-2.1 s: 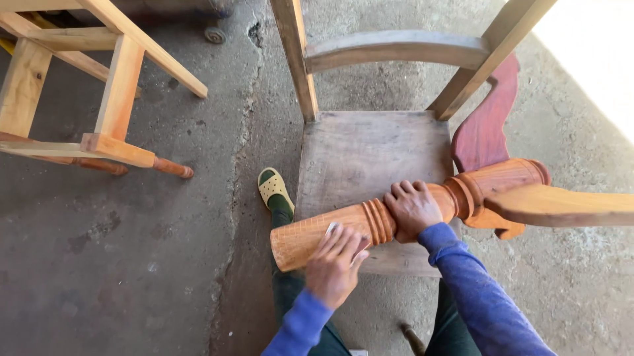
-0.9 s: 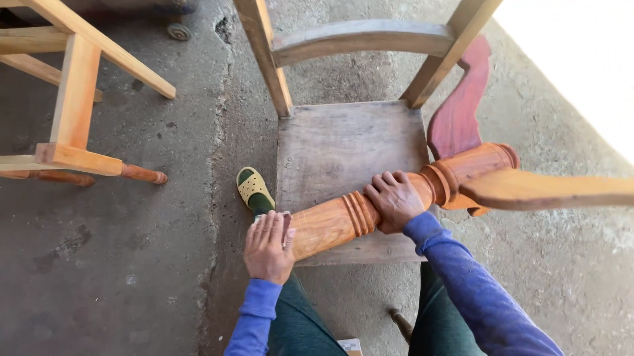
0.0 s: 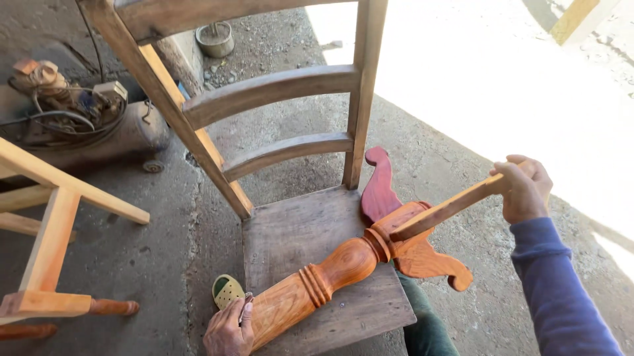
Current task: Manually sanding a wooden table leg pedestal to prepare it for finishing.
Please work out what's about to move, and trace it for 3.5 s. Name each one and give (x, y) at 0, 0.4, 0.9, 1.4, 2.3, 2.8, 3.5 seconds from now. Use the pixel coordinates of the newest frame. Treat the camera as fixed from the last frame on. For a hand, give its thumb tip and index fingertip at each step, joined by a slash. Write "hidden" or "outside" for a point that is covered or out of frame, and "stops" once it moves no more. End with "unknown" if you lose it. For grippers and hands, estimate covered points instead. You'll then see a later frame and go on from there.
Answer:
turned wooden table pedestal with three curved feet: (365, 254) (370, 262) (383, 254) (384, 261) (375, 265) stops
folded piece of reddish-brown sandpaper: (243, 306) (236, 295) (360, 247) (359, 252) (344, 267) (347, 270) (347, 247)
left hand: (247, 304)/(240, 300) (243, 294)/(235, 287) (373, 253)/(363, 243) (382, 256)/(371, 246) (365, 263)/(353, 256) (365, 274)/(350, 260) (358, 249)/(345, 242)
right hand: (505, 166)/(511, 158) (538, 230)/(552, 224) (562, 271)/(569, 259) (572, 294)/(568, 279) (569, 279)/(553, 268) (564, 279)/(552, 271) (571, 255)/(548, 247)

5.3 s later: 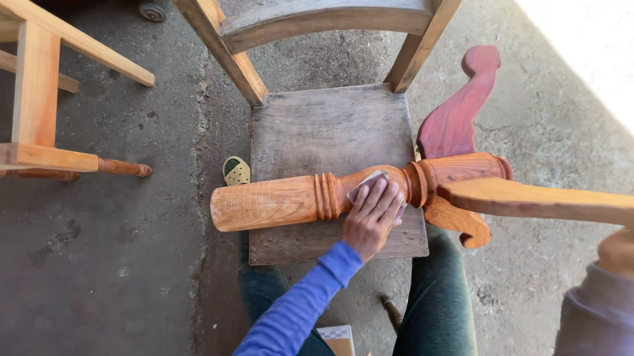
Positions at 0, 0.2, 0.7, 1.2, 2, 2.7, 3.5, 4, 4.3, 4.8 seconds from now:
turned wooden table pedestal with three curved feet: (408, 185) (409, 184) (398, 195) (398, 189) (413, 177) (404, 177) stops
folded piece of reddish-brown sandpaper: (375, 193) (377, 188) (252, 190) (265, 162) (285, 171) (244, 183) (308, 169) (311, 176) (228, 167) (235, 168)
left hand: (399, 224)/(399, 197) (406, 222)/(404, 195) (255, 190)/(256, 177) (266, 165)/(260, 171) (286, 178)/(289, 155) (269, 196)/(238, 171) (326, 179)/(307, 164) (322, 185)/(312, 175) (258, 173)/(244, 166) (264, 172)/(250, 168)

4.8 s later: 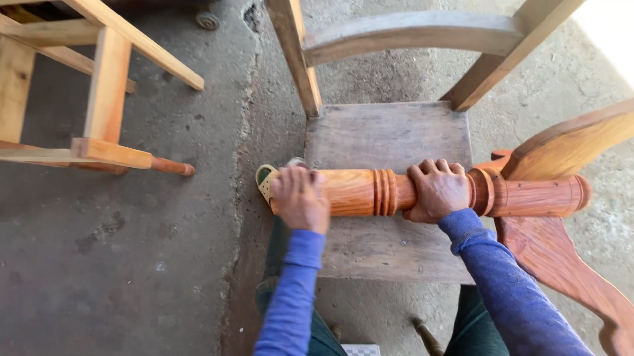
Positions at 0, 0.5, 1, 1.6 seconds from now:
folded piece of reddish-brown sandpaper: (298, 169) (316, 169) (319, 173) (339, 177)
left hand: (326, 175)/(312, 170) (340, 177)/(326, 168) (346, 190)/(333, 173) (358, 188)/(339, 167)

